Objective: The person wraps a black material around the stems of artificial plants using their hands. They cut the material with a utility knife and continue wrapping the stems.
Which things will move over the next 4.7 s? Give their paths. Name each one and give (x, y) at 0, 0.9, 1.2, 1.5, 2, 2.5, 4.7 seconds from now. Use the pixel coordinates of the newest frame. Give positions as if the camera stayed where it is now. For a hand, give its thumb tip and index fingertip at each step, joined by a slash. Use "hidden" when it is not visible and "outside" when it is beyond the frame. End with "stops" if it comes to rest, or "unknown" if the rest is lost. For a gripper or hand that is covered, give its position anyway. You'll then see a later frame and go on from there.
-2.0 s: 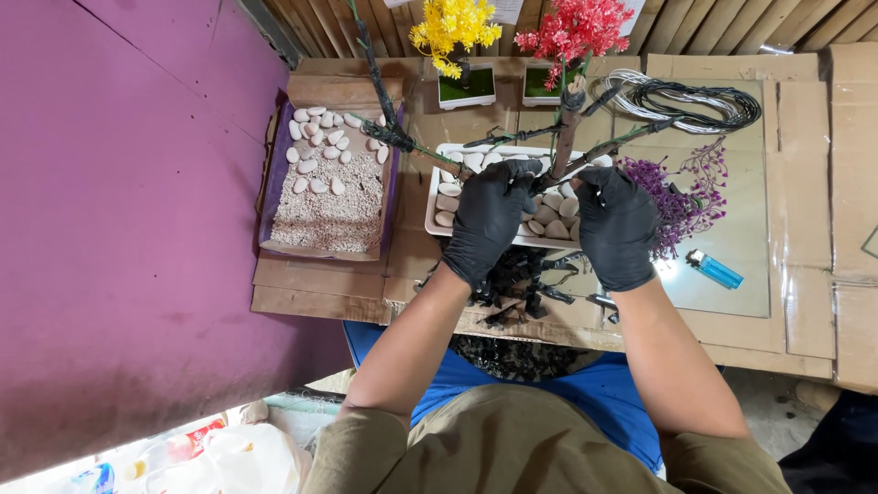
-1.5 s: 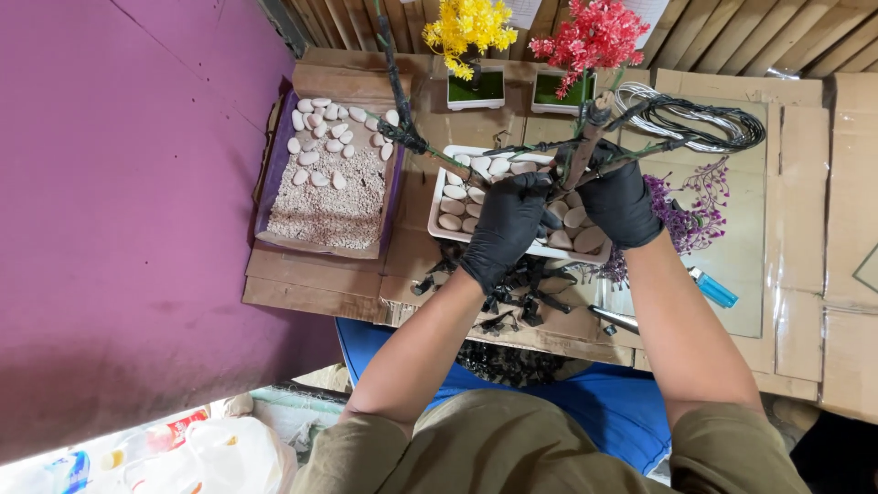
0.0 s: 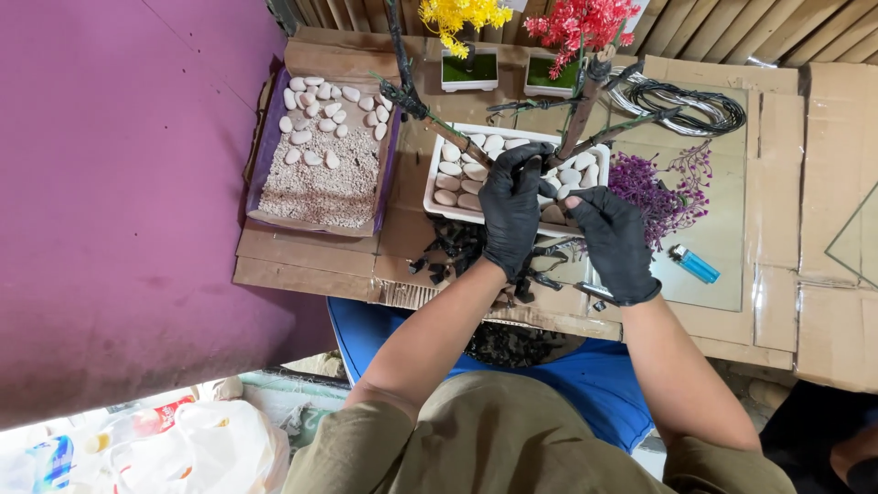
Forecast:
left hand: (536, 155)/(542, 144) (542, 179)/(540, 166) (535, 178)/(543, 174) (525, 169)/(530, 147) (543, 164)/(543, 158) (541, 167)/(543, 156) (542, 164)/(541, 151)
right hand: (558, 194)/(559, 199) (536, 182)/(548, 167) (546, 169)/(554, 167) (549, 163)/(552, 170) (551, 164)/(556, 167) (673, 261)/(674, 292) (612, 432)/(619, 450)

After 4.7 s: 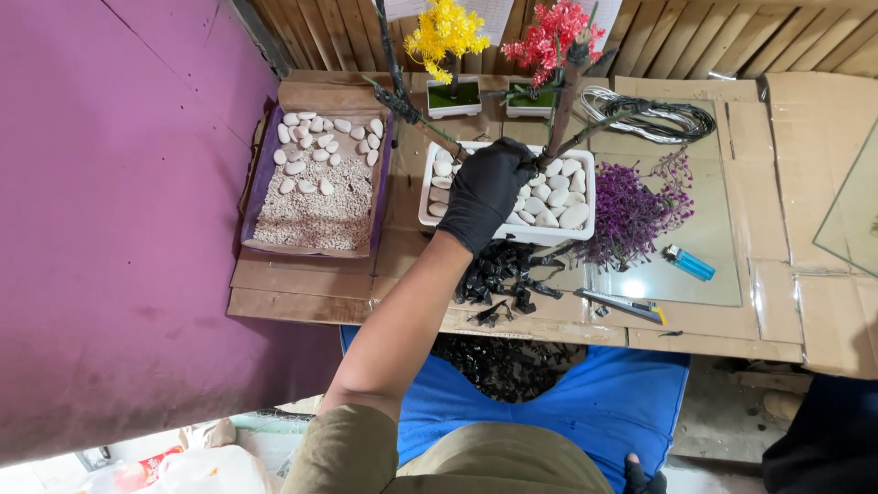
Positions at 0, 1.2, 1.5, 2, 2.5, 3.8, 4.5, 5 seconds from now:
right hand: (633, 450)/(642, 471) (631, 467)/(632, 443) (637, 444)/(631, 435) (554, 241)/(576, 222) (535, 167)/(542, 169) unknown

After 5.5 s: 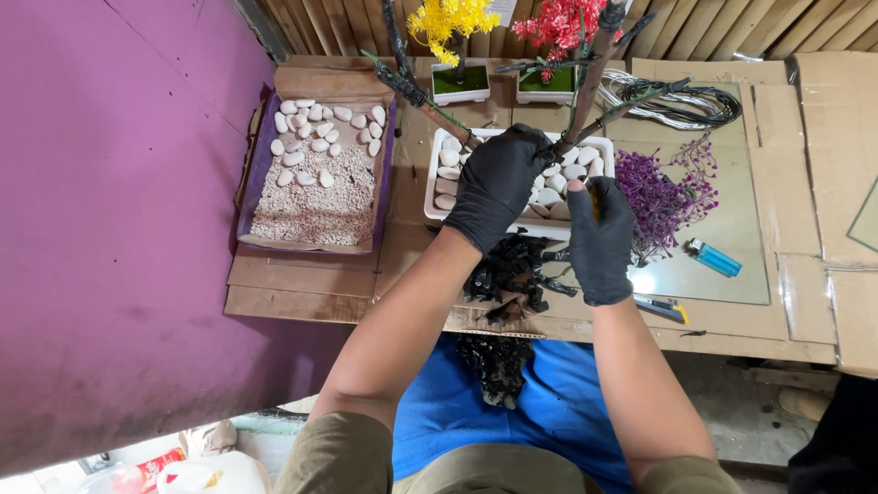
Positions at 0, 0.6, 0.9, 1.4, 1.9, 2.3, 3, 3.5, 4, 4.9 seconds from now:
yellow lighter: (595, 203) (583, 190) (580, 190) (586, 191) (613, 215) (621, 261) (645, 331) (672, 276) (692, 277) (692, 277)
black and yellow utility knife: (656, 307) (656, 307) (656, 307) (656, 307) (656, 307) (656, 307) (656, 307) (656, 307) (642, 304) (752, 259)
left hand: (556, 155)/(542, 160) (560, 157)/(546, 154) (564, 162)/(545, 156) (558, 156)/(549, 152) (574, 178)/(548, 149) (512, 246)/(507, 210) (490, 359)/(485, 358) (492, 361)/(490, 361) (494, 357)/(489, 354) (500, 355)/(494, 351)
right hand: (571, 184)/(574, 200) (560, 179)/(578, 178) (553, 180)/(574, 177) (555, 183)/(583, 174) (581, 202)/(610, 193) (593, 251)/(615, 232) (628, 333)/(642, 314) (671, 286)/(674, 263) (657, 316)/(669, 296) (762, 274)/(772, 275)

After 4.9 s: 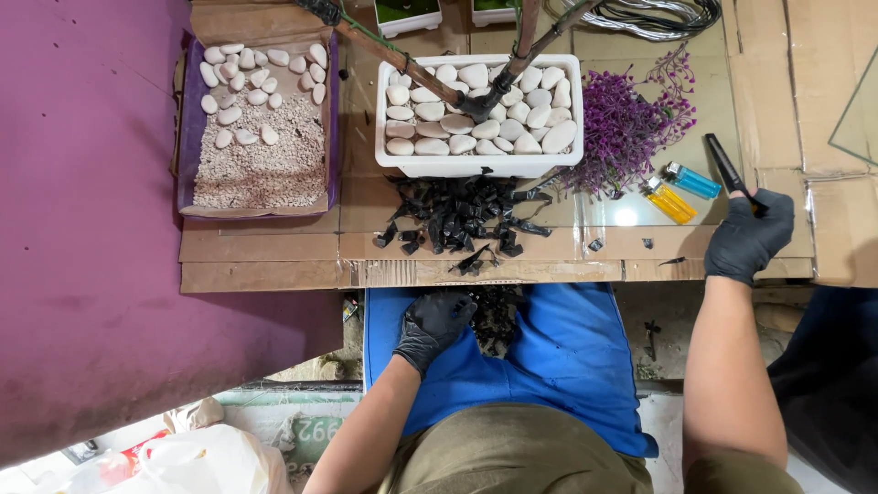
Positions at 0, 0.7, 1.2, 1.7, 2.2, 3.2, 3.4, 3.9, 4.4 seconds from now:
black and yellow utility knife: (731, 176) (703, 173) stops
long black plastic strip: hidden hidden hidden hidden (503, 235) (505, 238) (505, 222) (515, 222) (546, 246)
left hand: (474, 304)/(469, 301) (466, 299)/(461, 305) (453, 298)/(455, 295) (447, 295)/(450, 291) (448, 297)/(454, 293) (485, 231)/(490, 217) (447, 211)/(454, 203) (380, 222)/(378, 214) (462, 244)/(487, 195)
right hand: (741, 192)/(752, 191) (648, 203)/(648, 197) (501, 216)/(515, 205) (500, 201)/(518, 197) (506, 238)/(502, 224) (514, 231)/(516, 231) (543, 223)/(545, 214) (651, 225)/(645, 204) (593, 240)/(569, 234)

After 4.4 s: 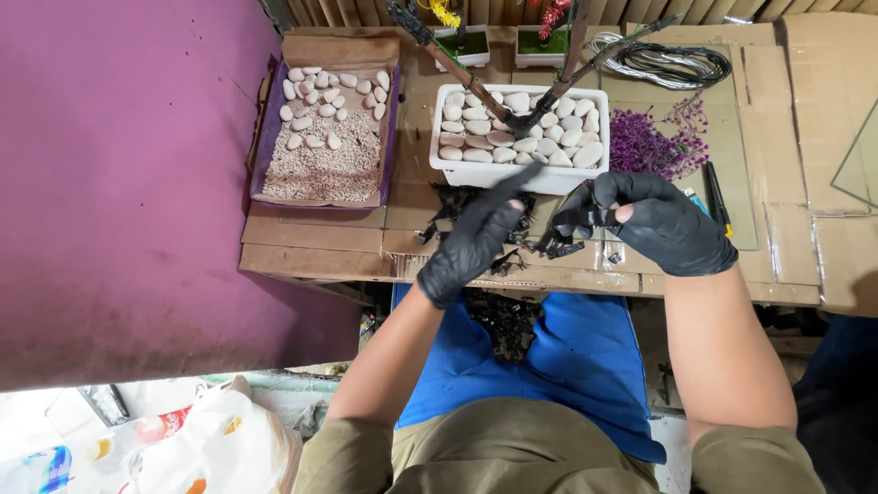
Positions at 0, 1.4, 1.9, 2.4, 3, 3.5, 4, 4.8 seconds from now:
long black plastic strip: (583, 217) (584, 236) (576, 247) (571, 265) (572, 273) (569, 236) (565, 210) (540, 208)
left hand: (517, 205)/(537, 175) (572, 232)/(575, 231) (565, 236)/(571, 237) (565, 244)/(574, 238) (556, 254)/(571, 257) (544, 192)/(544, 193) (518, 179)/(518, 182) (539, 189)/(537, 185)
right hand: (623, 212)/(603, 207) (567, 246)/(572, 219) (572, 253)/(571, 245) (565, 252)/(565, 254) (564, 261)/(562, 267) (583, 224)/(579, 221) (564, 199)/(567, 186) (538, 215)/(541, 210)

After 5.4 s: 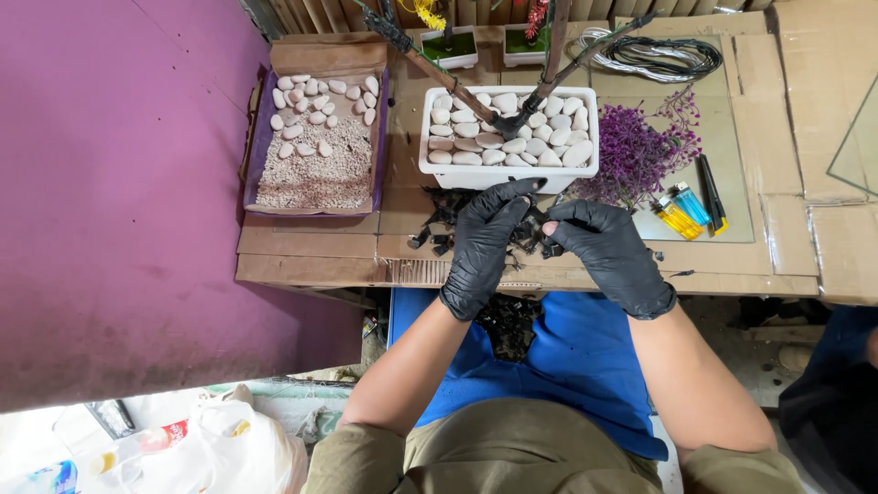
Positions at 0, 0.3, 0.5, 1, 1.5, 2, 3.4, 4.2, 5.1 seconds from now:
long black plastic strip: (539, 218) (546, 193) (549, 180) (556, 163) (572, 185) (550, 154) (512, 97) (516, 97) (525, 101)
left hand: (533, 194)/(533, 182) (531, 168)/(533, 165) (518, 152)/(516, 142) (507, 125)/(506, 117) (525, 144)/(527, 141) (548, 138)/(549, 139) (497, 99)/(484, 76) (515, 119)/(510, 81) (531, 103)/(522, 69)
right hand: (543, 221)/(542, 214) (550, 205)/(551, 194) (566, 198)/(568, 186) (582, 187)/(590, 179) (611, 208)/(613, 209) (611, 154)/(608, 140) (528, 100)/(535, 98) (522, 92)/(534, 96) (529, 97)/(539, 95)

